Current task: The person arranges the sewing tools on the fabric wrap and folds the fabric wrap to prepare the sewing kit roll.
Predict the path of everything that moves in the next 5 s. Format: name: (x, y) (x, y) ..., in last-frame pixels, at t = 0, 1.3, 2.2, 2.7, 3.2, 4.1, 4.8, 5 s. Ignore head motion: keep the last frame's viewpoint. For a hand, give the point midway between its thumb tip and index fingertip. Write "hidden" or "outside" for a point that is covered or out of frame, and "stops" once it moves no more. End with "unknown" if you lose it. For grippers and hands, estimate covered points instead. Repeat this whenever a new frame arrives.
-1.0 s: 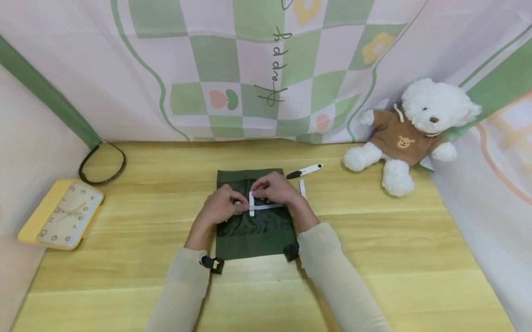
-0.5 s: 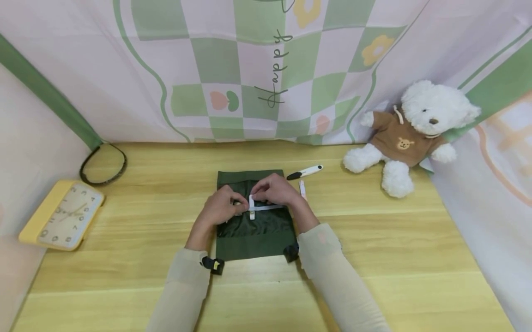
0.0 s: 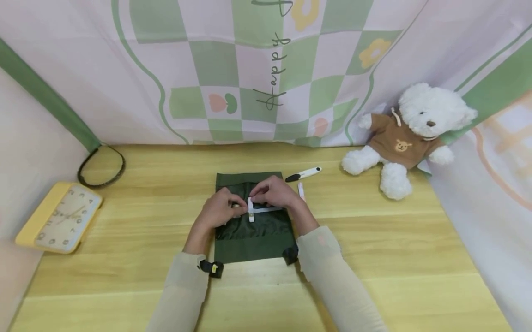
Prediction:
white and black thread snips: (304, 173) (304, 173) (303, 174) (301, 173) (300, 173) (281, 190) (277, 192) (274, 194)
left hand: (258, 209) (266, 200) (270, 211) stops
right hand: (262, 197) (322, 169) (323, 171) (321, 176) (320, 176) (302, 187) (297, 184) (293, 184)

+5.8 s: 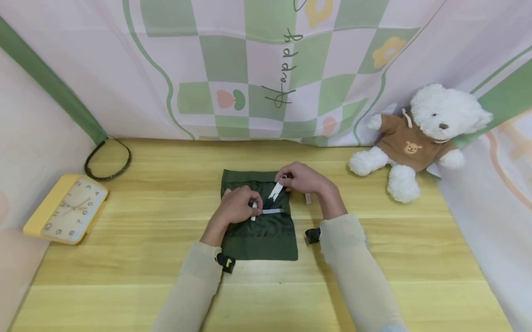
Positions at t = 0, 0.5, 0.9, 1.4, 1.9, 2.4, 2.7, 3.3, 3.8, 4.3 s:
white and black thread snips: (274, 194) (267, 194) (267, 197) (266, 201) (266, 206) (266, 210) (266, 212) (267, 215) stops
right hand: (288, 182) (280, 177) (278, 180) (277, 184) (276, 188) (276, 191) (276, 193) (277, 194) (279, 190) (298, 181)

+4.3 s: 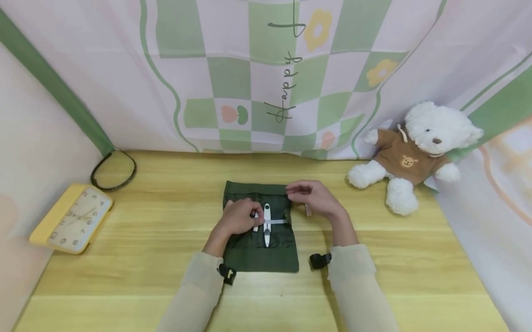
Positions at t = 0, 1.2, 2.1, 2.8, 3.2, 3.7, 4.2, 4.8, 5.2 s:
small white and pink needle case: (308, 208) (308, 208) (308, 204) (304, 203) (294, 196) (287, 190) (268, 188) (253, 188) (254, 188)
left hand: (274, 220) (284, 218) stops
right hand: (298, 192) (319, 195) (317, 200) (319, 196) (310, 189) (302, 182) (286, 180) (273, 182) (274, 182)

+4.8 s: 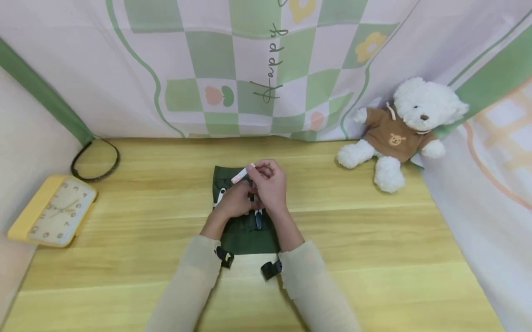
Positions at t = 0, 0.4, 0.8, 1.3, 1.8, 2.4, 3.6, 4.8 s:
small white and pink needle case: (242, 173) (243, 174) (253, 172) (262, 172) (268, 181) (264, 189) stops
right hand: (263, 167) (263, 167) (272, 165) (281, 165) (281, 171) (274, 180) (276, 185) (274, 186)

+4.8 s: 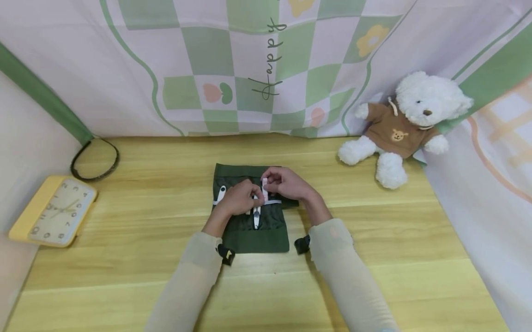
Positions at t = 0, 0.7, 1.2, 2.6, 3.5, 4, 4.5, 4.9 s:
small white and pink needle case: (265, 189) (265, 188) (266, 190) (267, 195) (267, 201) stops
right hand: (274, 184) (275, 182) (274, 187) (276, 190) (276, 196) stops

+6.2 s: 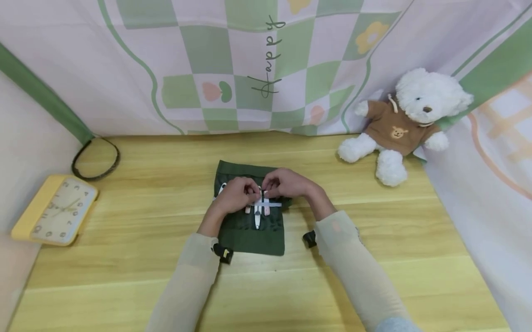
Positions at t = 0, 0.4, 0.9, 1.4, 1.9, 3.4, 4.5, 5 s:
dark green fabric wrap: (249, 208) (249, 208) (247, 208) (246, 208) (247, 208) (246, 201) (249, 197) (253, 194)
white and black thread snips: (258, 208) (258, 208) (258, 208) (258, 208) (258, 208) (257, 196) (257, 185) (258, 181)
small white and pink needle case: (267, 204) (267, 203) (267, 203) (267, 203) (267, 203) (263, 189) (259, 176) (256, 173)
small white needle case: (248, 207) (248, 207) (248, 207) (248, 207) (248, 207) (246, 194) (248, 190) (249, 188)
left hand: (270, 195) (266, 191) (253, 174) (236, 158) (234, 161) (218, 169) (208, 196) (213, 209)
right hand: (275, 193) (275, 192) (279, 188) (282, 192) (278, 227) (293, 221) (305, 185) (306, 172)

